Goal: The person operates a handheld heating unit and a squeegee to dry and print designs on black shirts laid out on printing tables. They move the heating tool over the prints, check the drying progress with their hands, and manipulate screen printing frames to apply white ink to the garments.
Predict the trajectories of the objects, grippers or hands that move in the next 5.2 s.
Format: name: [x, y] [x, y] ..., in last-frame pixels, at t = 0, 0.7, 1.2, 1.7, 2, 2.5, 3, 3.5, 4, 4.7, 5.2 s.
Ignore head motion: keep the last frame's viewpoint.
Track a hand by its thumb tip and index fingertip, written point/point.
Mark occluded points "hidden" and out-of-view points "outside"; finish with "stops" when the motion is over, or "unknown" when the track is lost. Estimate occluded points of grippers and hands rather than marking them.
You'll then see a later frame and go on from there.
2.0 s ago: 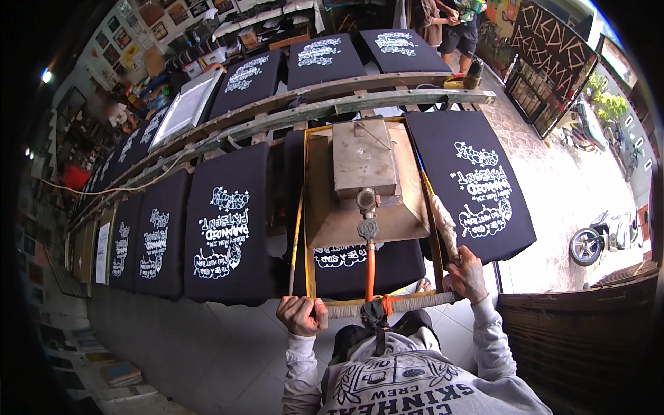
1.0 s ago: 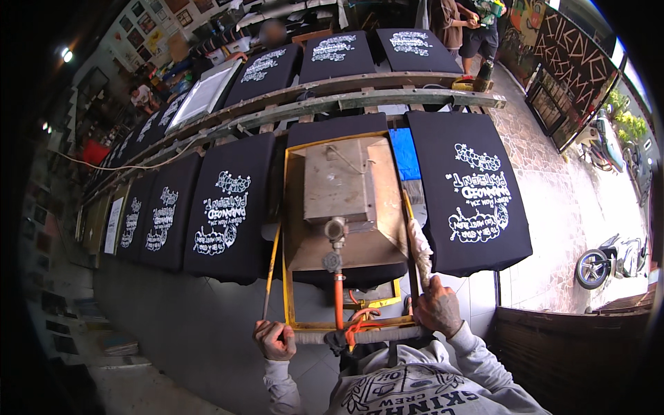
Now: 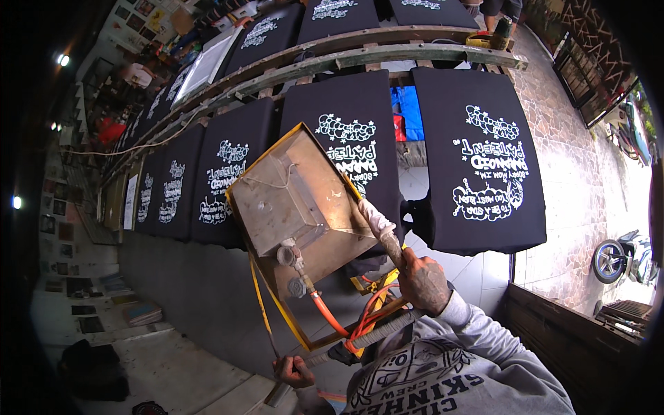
metal gas heater with yellow frame: [301, 216] [293, 221] [304, 206] [311, 204] [308, 206] [312, 204] [309, 206] [308, 217] [302, 244] [313, 243] [352, 248]
left hand: [296, 361]/[296, 368] [298, 365]/[292, 362] [301, 349]/[302, 361] [300, 324]/[300, 323] [314, 274]/[291, 257] [304, 297]/[273, 283] [297, 343]/[283, 336] [298, 352]/[280, 336] [299, 351]/[301, 342] [294, 353]/[297, 351] [296, 342]/[299, 340]
right hand: [404, 274]/[407, 261] [396, 276]/[399, 259] [412, 257]/[414, 246] [419, 245]/[419, 235] [416, 244]/[417, 233] [415, 246]/[418, 234] [416, 245]/[412, 228] [421, 256]/[415, 241] [429, 257]/[423, 247] [430, 271]/[434, 260] [456, 311]/[457, 298]

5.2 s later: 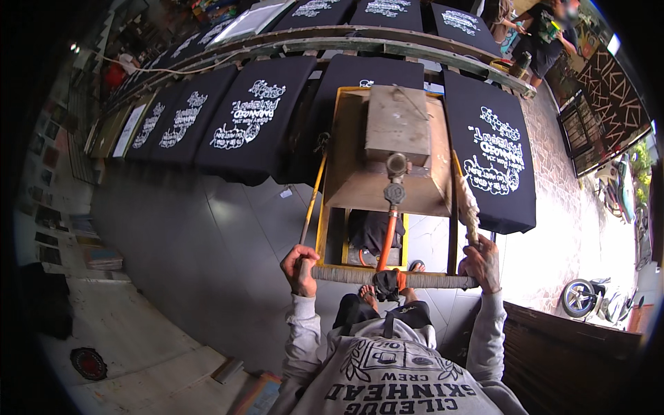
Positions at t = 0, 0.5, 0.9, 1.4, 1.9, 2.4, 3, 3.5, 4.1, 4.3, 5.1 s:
metal gas heater with yellow frame: [391, 166] [404, 169] [386, 159] [360, 151] [340, 142] [331, 136] [369, 181] [379, 206] [374, 197] [372, 193] [344, 143]
left hand: [309, 260]/[312, 260] [309, 247]/[314, 248] [283, 227]/[288, 228] [258, 195]/[262, 200] [238, 164]/[242, 168] [232, 142]/[234, 148] [261, 106]/[275, 103] [334, 110]/[349, 97] [335, 114]/[352, 102] [334, 111]/[351, 101] [251, 128]/[252, 139]
right hand: [468, 252]/[467, 241] [468, 265]/[468, 256] [444, 267]/[445, 257] [395, 274]/[398, 267] [334, 265]/[341, 260] [291, 249]/[299, 249] [298, 250]/[309, 252] [303, 266]/[315, 271] [299, 256]/[312, 258] [298, 252]/[311, 254] [299, 248]/[307, 252]

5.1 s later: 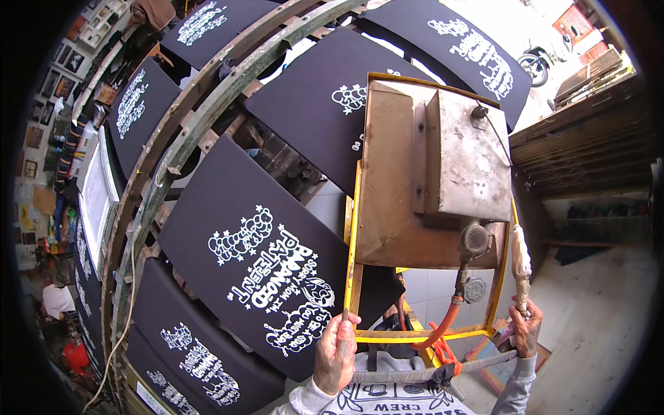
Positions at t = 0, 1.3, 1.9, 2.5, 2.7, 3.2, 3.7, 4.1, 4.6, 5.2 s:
metal gas heater with yellow frame: [436, 197] [407, 182] [411, 174] [413, 189] [418, 196] [414, 200] [418, 199] [418, 199] [416, 198] [415, 194]
left hand: [348, 323]/[359, 323] [339, 335]/[353, 338] [317, 315]/[331, 320] [293, 288]/[306, 291] [298, 286]/[311, 289] [300, 284]/[313, 286] [304, 284]/[315, 286] [303, 283]/[316, 285] stops
right hand: [513, 310]/[514, 303] [521, 273]/[522, 264] [509, 286]/[511, 267] [487, 284]/[489, 269] [488, 280]/[490, 263] [494, 268]/[492, 259] [494, 267]/[495, 257] [495, 268]/[496, 257] [496, 267]/[496, 256] [494, 263]/[495, 250]

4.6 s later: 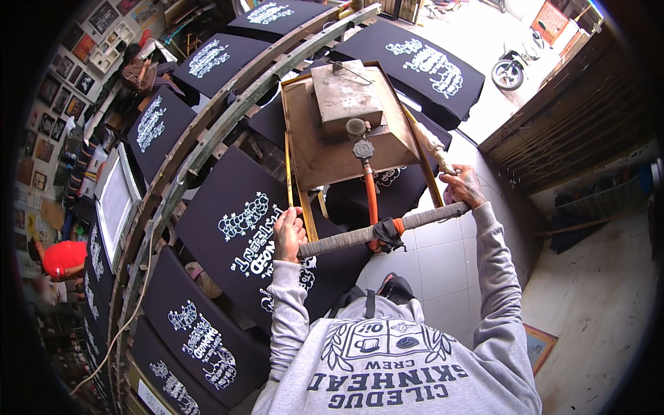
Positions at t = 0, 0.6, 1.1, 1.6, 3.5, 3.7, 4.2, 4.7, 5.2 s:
metal gas heater with yellow frame: [351, 132] [351, 131] [354, 130] [354, 138] [414, 151] [416, 141] [396, 160] [389, 162] [395, 158]
left hand: [291, 206]/[300, 211] [291, 204]/[300, 209] [291, 205]/[301, 209] [291, 216]/[300, 222] [340, 280]/[342, 269] [346, 285]/[347, 276] [351, 279]/[343, 277] [315, 261]/[326, 257] [322, 251]/[335, 245]
right hand: [443, 180]/[443, 175] [444, 180]/[443, 174] [445, 180]/[443, 173] [455, 185]/[450, 176] [520, 223]/[521, 215] [521, 220]/[523, 213] [510, 225]/[511, 215] [478, 220]/[475, 215] [472, 196]/[470, 194]

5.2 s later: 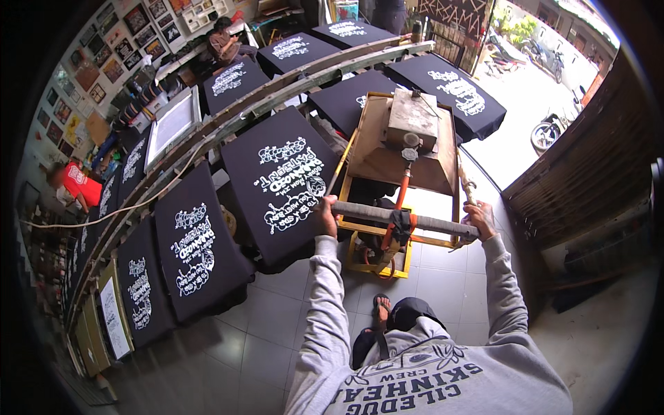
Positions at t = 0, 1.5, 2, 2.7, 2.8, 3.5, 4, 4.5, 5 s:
metal gas heater with yellow frame: [405, 148] [413, 164] [401, 183] [368, 198] [364, 196] [331, 180] [312, 160] [308, 149] [301, 147]
left hand: [324, 195]/[336, 198] [381, 277]/[387, 287] [408, 318]/[416, 319] [418, 329]/[427, 325] [418, 327]/[424, 322] [418, 267]/[420, 271] [387, 250]/[380, 244] [376, 241]/[372, 240] [362, 244]/[356, 242]
right hand: [465, 207]/[464, 205] [473, 195]/[472, 191] [472, 195]/[468, 192] [460, 191]/[454, 187] [462, 192]/[455, 188] [424, 139]/[421, 142] [400, 126]/[392, 126] [387, 121]/[378, 119] [376, 119]/[369, 119]

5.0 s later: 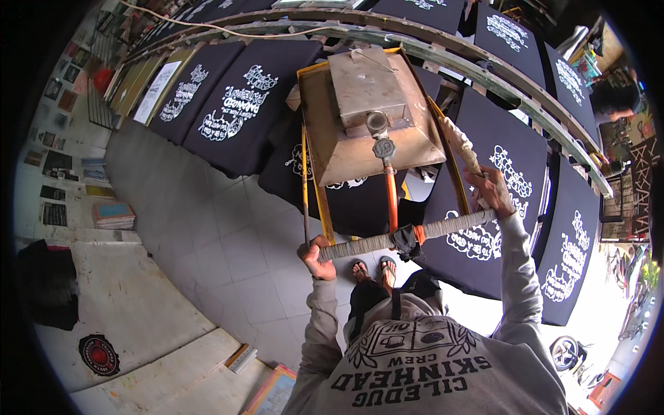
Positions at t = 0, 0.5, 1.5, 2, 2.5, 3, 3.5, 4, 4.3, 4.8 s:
metal gas heater with yellow frame: [370, 124] [367, 119] [386, 106] [377, 109] [375, 108] [379, 107] [383, 107] [385, 108] [385, 110] [388, 116]
small white rag: hidden hidden hidden [510, 282] hidden hidden hidden [507, 292] [522, 295] hidden
left hand: [314, 251]/[313, 244] [314, 248]/[325, 241] [297, 219]/[317, 224] [270, 216]/[286, 215] [266, 211]/[274, 207] [268, 209]/[283, 208] [274, 207]/[290, 211] [276, 204]/[291, 209] [276, 204]/[291, 203] [288, 198]/[305, 202]
right hand: [469, 182]/[469, 172] [474, 183]/[465, 166] [475, 178]/[471, 167] [518, 258]/[523, 244] [484, 275]/[496, 255] [484, 276]/[495, 257] [487, 274]/[497, 257] [518, 271]/[507, 255] [532, 284]/[520, 261] [457, 254]/[465, 250]

